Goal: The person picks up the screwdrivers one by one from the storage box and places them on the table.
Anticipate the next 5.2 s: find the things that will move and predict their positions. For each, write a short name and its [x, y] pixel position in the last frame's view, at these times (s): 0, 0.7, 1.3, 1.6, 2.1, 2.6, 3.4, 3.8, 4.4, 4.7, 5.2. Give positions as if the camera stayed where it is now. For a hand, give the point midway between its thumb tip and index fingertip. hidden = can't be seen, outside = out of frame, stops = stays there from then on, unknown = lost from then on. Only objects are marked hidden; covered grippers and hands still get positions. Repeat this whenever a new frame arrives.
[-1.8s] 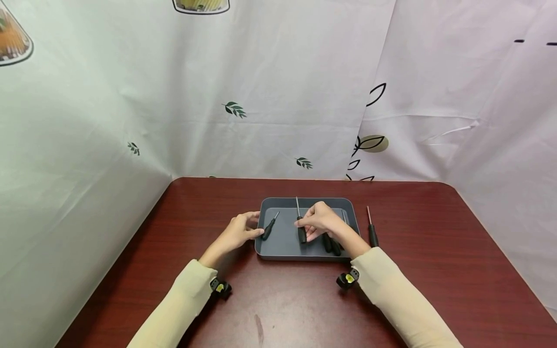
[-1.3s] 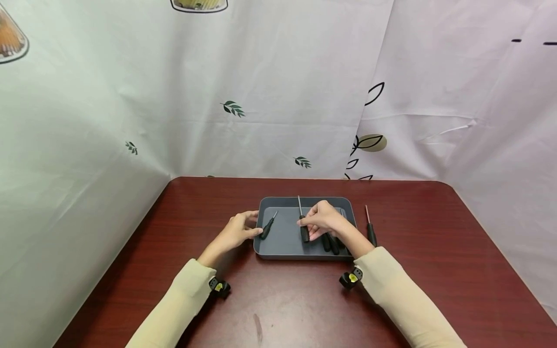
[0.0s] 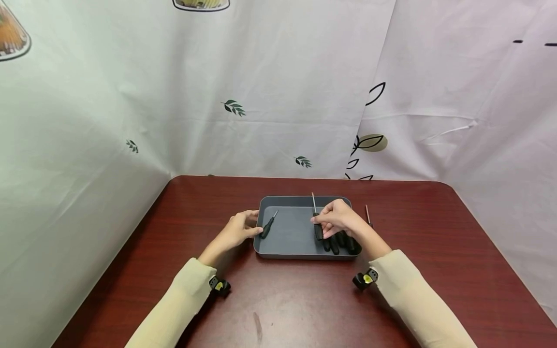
long black-handled screwdriver: [317, 222] [323, 221] [330, 221] [333, 222] [339, 221] [344, 222] [351, 220] [356, 219] [365, 218] [370, 219] [376, 223]
right hand: [312, 225] [318, 224] [325, 223] [328, 223] [334, 223] [340, 224] [347, 221] [353, 220] [361, 220] [367, 221] [374, 225]

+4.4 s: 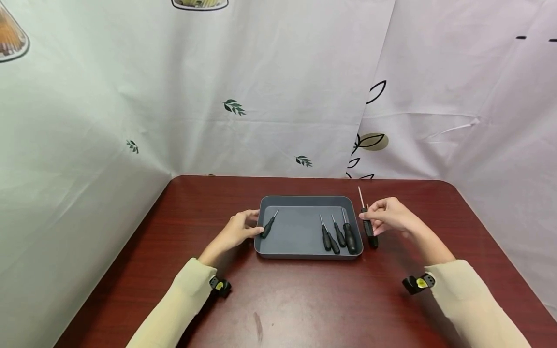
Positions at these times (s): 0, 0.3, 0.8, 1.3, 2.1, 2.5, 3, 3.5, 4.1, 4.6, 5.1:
long black-handled screwdriver: [366, 217] [371, 219] [377, 222] [384, 224] [390, 226] [390, 227] stops
right hand: [362, 220] [368, 220] [375, 224] [382, 226] [388, 228] [388, 229] [387, 230] [386, 231] stops

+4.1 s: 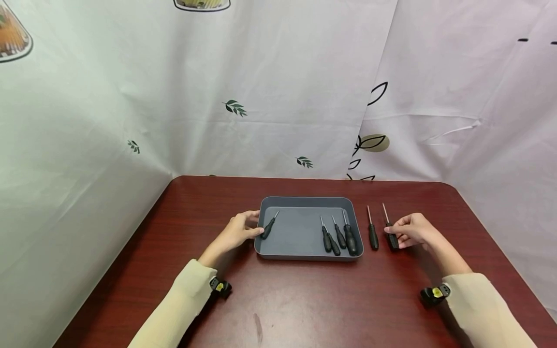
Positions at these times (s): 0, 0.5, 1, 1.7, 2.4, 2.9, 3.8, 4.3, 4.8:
right hand: [387, 234] [387, 235] [387, 236] [387, 238] [388, 238] [388, 237] [376, 226] [363, 221] [349, 221]

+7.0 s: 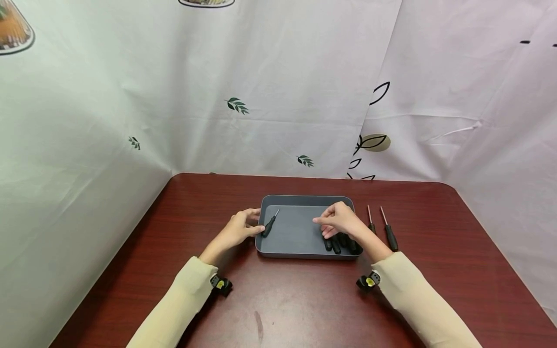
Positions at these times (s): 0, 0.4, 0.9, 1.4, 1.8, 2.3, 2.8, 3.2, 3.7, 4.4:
right hand: [313, 224] [308, 224] [301, 224] [293, 224] [286, 223] [281, 222] [273, 226] [270, 227] [266, 229] [265, 227]

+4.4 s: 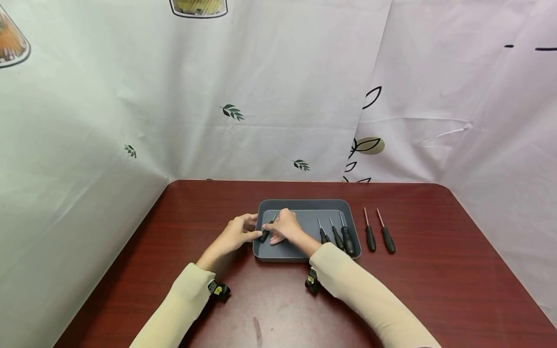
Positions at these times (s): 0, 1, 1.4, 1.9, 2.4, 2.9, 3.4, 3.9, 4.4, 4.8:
short black-handled screwdriver: [268, 228] [267, 231] [268, 231] [268, 231] [270, 229] [273, 225] [278, 222] [289, 218] [297, 217] [304, 217]
right hand: [262, 232] [260, 232] [262, 233] [262, 233] [262, 230] [265, 226] [272, 223] [284, 220] [293, 219] [300, 219]

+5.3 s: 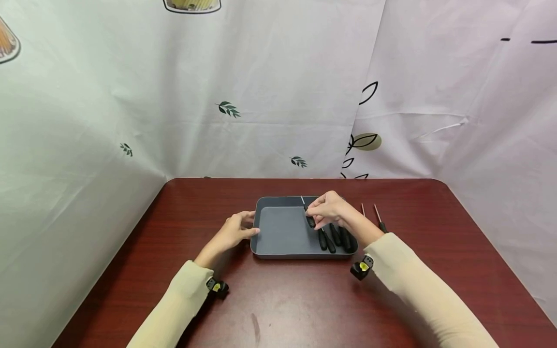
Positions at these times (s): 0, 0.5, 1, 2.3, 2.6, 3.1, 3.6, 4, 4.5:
short black-handled screwdriver: [308, 215] [314, 214] [319, 213] [342, 211] [348, 212] [357, 213] [371, 213] [381, 215] [392, 221]
right hand: [304, 215] [310, 215] [317, 214] [339, 213] [345, 213] [354, 213] [369, 213] [379, 215] [391, 220]

